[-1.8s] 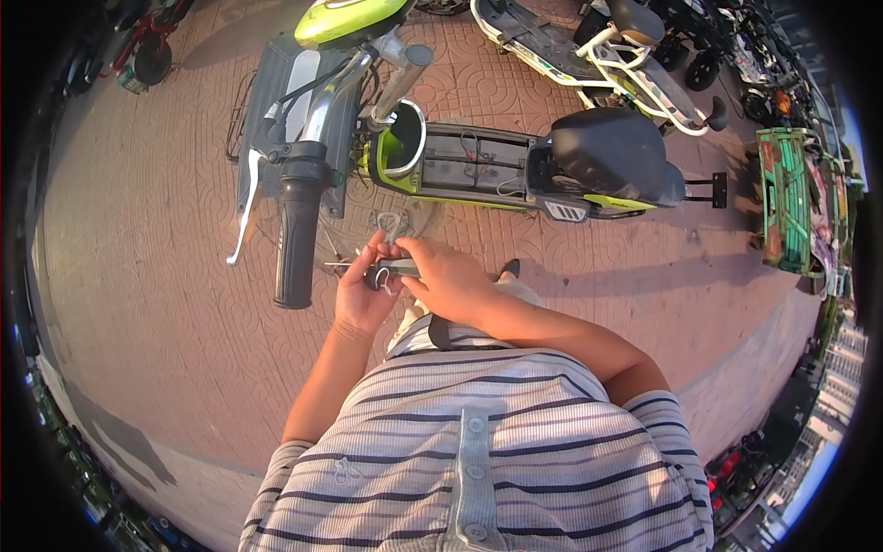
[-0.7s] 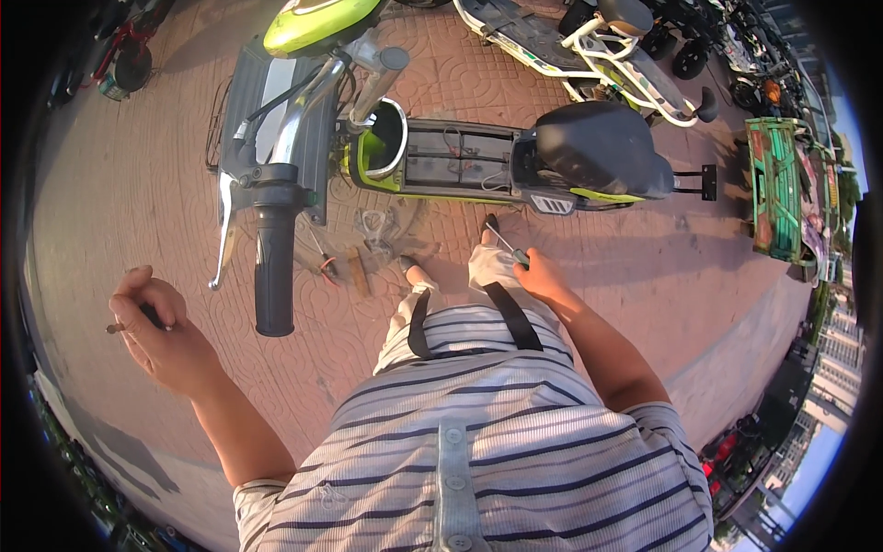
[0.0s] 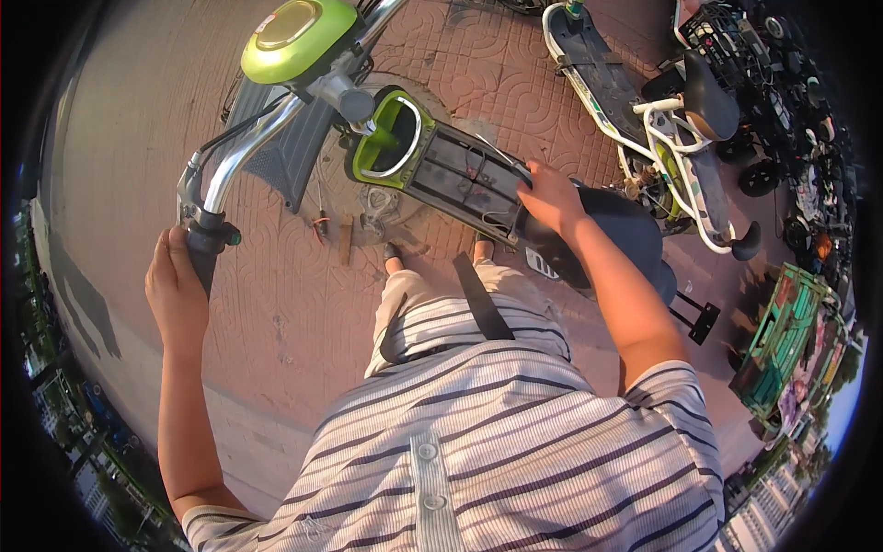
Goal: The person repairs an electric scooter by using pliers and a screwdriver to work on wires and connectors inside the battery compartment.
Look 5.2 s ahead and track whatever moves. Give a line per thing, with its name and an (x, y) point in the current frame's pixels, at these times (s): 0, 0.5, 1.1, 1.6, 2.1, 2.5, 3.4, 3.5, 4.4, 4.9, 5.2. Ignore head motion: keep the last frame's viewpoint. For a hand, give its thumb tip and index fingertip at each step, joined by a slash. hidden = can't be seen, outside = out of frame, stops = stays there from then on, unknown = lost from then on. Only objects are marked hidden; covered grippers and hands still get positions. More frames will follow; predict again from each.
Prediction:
green-handled screwdriver: (513, 164) hidden hidden (475, 265) hidden hidden hidden (456, 329) (459, 265) hidden hidden
keys with black head: hidden hidden hidden hidden hidden hidden hidden hidden (441, 235) (451, 211) (455, 209)
left hand: (172, 230)/(183, 236) (169, 231)/(196, 248) (177, 234)/(200, 262) (170, 240)/(192, 251) (187, 303)/(194, 295) (355, 288)/(354, 293) (396, 333)/(387, 331) (410, 308)/(405, 307) (440, 236)/(442, 234) (447, 215)/(457, 210) (451, 212)/(461, 206)
right hand: (521, 183)/(533, 174) (505, 176)/(508, 176) (473, 202)/(479, 191) (504, 272)/(503, 261) (481, 327)/(485, 323) (471, 357)/(480, 352) (464, 355)/(470, 356) (455, 345)/(462, 347) (456, 273)/(461, 267) (432, 249)/(437, 243) (433, 249)/(438, 242)

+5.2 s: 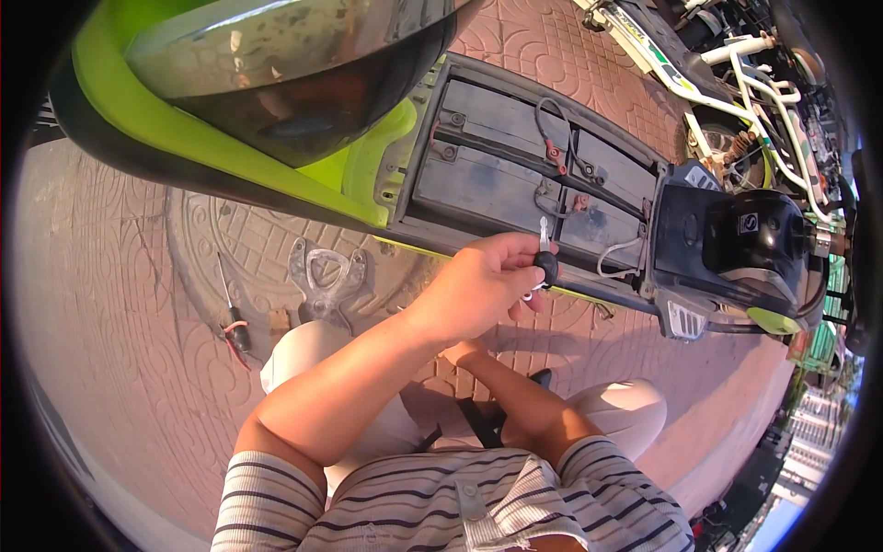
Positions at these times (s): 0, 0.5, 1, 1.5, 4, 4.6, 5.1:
long black-handled screwdriver: (232, 309) (232, 309) (232, 309) (230, 306) hidden (232, 361) (266, 359)
red-handled pliers: (230, 333) (230, 333) (230, 333) (230, 333) (230, 333) (239, 333) (284, 315)
left hand: (539, 274)/(551, 252) (442, 367)/(434, 332) (253, 341)/(263, 348) (233, 309)/(225, 310) (520, 457)/(503, 430) (243, 358)/(237, 366) (285, 346)/(285, 354)
right hand: (440, 341)/(444, 327) (414, 340)/(417, 326) (424, 323)/(428, 314) (419, 326)/(417, 318) (450, 333)/(446, 317) (457, 340)/(456, 330) (375, 328)/(375, 317)

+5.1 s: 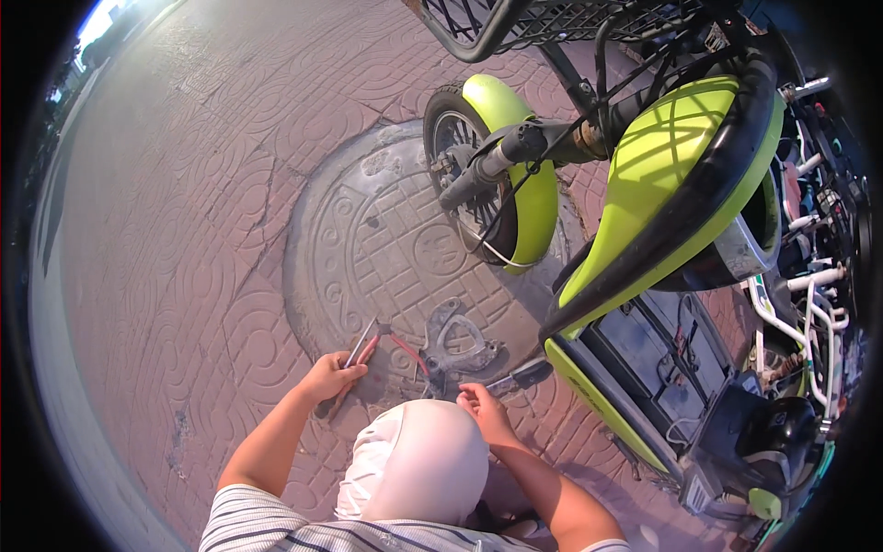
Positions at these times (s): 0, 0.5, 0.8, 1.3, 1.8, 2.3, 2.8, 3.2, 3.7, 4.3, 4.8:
long black-handled screwdriver: (346, 367) (511, 395) (631, 400) (654, 417) (665, 423) (662, 415) (662, 421) (630, 464) (638, 484) (633, 491) (625, 494)
red-handled pliers: (382, 342) (592, 424) (734, 475) (690, 475) (676, 472) (684, 468) (684, 469) (681, 465) (686, 464) (670, 463) (662, 465)
light gray battery cable: (673, 428) (673, 428) (673, 428) (673, 428) (685, 418) (681, 409) (682, 412) (674, 423) stops
left hand: (366, 368)/(358, 374) (517, 426)/(529, 404) (651, 418)/(646, 413) (673, 427)/(661, 421) (685, 427)/(673, 426) (681, 417)/(671, 421) (679, 425)/(668, 428) (652, 473)/(634, 463) (665, 498)/(636, 487) (656, 510)/(627, 472) (651, 506)/(632, 471)
right hand: (459, 402)/(461, 393) (564, 431)/(553, 433) (691, 482)/(686, 464) (669, 471)/(652, 467) (673, 458)/(647, 458) (677, 452)/(655, 468) (675, 451)/(653, 460) (657, 452)/(642, 456) (653, 454)/(643, 461) (637, 456)/(631, 457) (615, 466)/(618, 468)

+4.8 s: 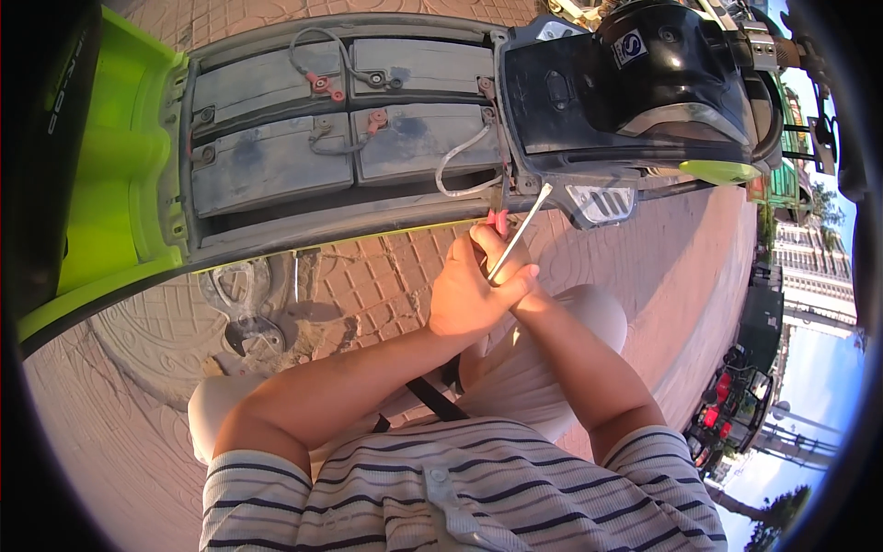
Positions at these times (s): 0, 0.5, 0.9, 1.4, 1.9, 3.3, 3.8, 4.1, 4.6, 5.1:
long black-handled screwdriver: (491, 279) (457, 294) (389, 185) (389, 172) (397, 173) (406, 173) stops
red-handled pliers: (497, 219) (502, 215) (509, 193) (523, 186) (451, 307) (473, 208) (476, 204) (476, 203) (474, 200) (480, 213)
light gray battery cable: (440, 177) (440, 177) (440, 177) (476, 147) (449, 202) (453, 176) stops
left hand: (536, 275)/(480, 241) (488, 285)/(460, 261) (424, 158)/(414, 179) (421, 141)/(414, 174) (434, 148)/(431, 167) (443, 149)/(441, 163) stops
right hand: (465, 243)/(472, 241) (488, 234)/(490, 251) (483, 209)/(498, 232) (495, 205)/(503, 232) (427, 324)/(428, 341) (477, 189)/(449, 210) (483, 188)/(452, 208) (482, 185)/(452, 207) (484, 183)/(451, 201) (466, 196)/(451, 218)

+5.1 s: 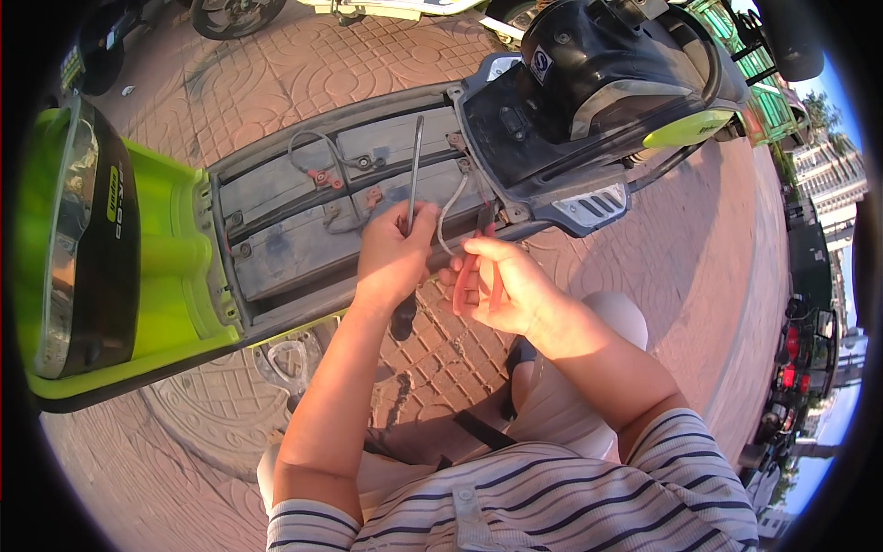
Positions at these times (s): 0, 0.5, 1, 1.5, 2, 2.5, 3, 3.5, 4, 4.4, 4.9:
long black-handled screwdriver: (410, 232) (414, 232) (415, 233) (422, 232) (448, 246) (486, 287) (497, 287) (496, 289) (489, 265) (495, 256) (476, 218)
red-handled pliers: (480, 251) (485, 242) (492, 239) (510, 238) (506, 235) (502, 241) (509, 242) (499, 242) (468, 333) (452, 376) (451, 374)
left hand: (433, 207)/(438, 219) (436, 208)/(439, 221) (437, 209)/(440, 220) (439, 212)/(436, 224) (470, 234)/(458, 249) (529, 288)/(484, 296) (544, 289)/(503, 280) (545, 302)/(501, 279) (510, 294)/(469, 270) (502, 276)/(473, 269) (487, 223)/(460, 231)
right hand: (465, 240)/(457, 262) (467, 248)/(468, 274) (479, 257)/(485, 278) (497, 256)/(495, 264) (496, 254)/(494, 273) (494, 253)/(485, 266) (493, 255)/(482, 270) (489, 261)/(491, 273) (463, 308)/(464, 312) (464, 380)/(467, 367) (402, 362)/(386, 321)

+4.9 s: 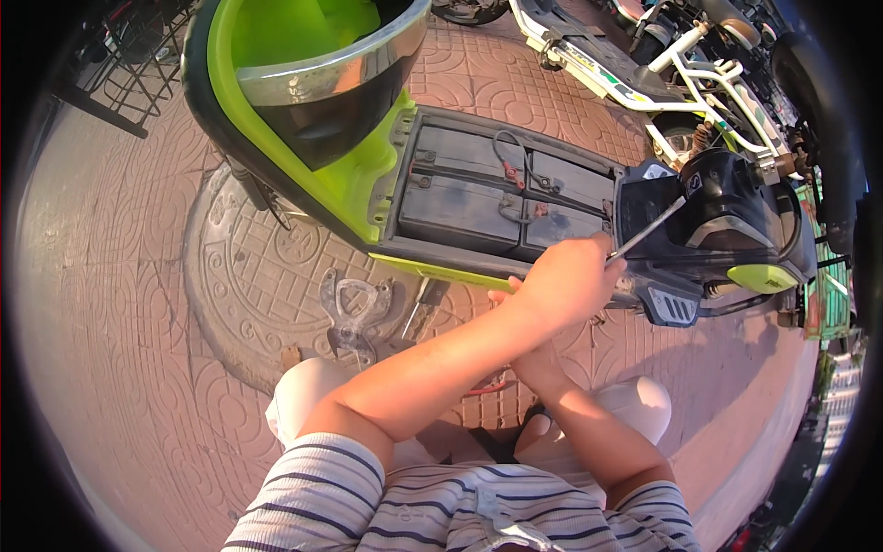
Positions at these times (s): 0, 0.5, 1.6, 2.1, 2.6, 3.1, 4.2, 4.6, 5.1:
long black-handled screwdriver: (611, 258) (532, 254) (562, 276) (544, 282) (537, 279) (519, 287) (495, 308) (490, 309) (485, 292)
left hand: (618, 265)/(595, 263) (557, 205)/(533, 213) (503, 202)/(497, 198) (501, 187)/(487, 182) (499, 205)/(505, 190) (495, 209)/(506, 192) (487, 202)/(507, 195) (487, 204)/(504, 195) (481, 199)/(493, 191)
right hand: (480, 344)/(488, 305) (533, 299)/(523, 297) (553, 310)/(541, 314) (540, 316)/(530, 328) (532, 316)/(519, 318) (512, 325)/(500, 328) (489, 346)/(473, 347) (484, 346)/(469, 350) (482, 338)/(472, 337)

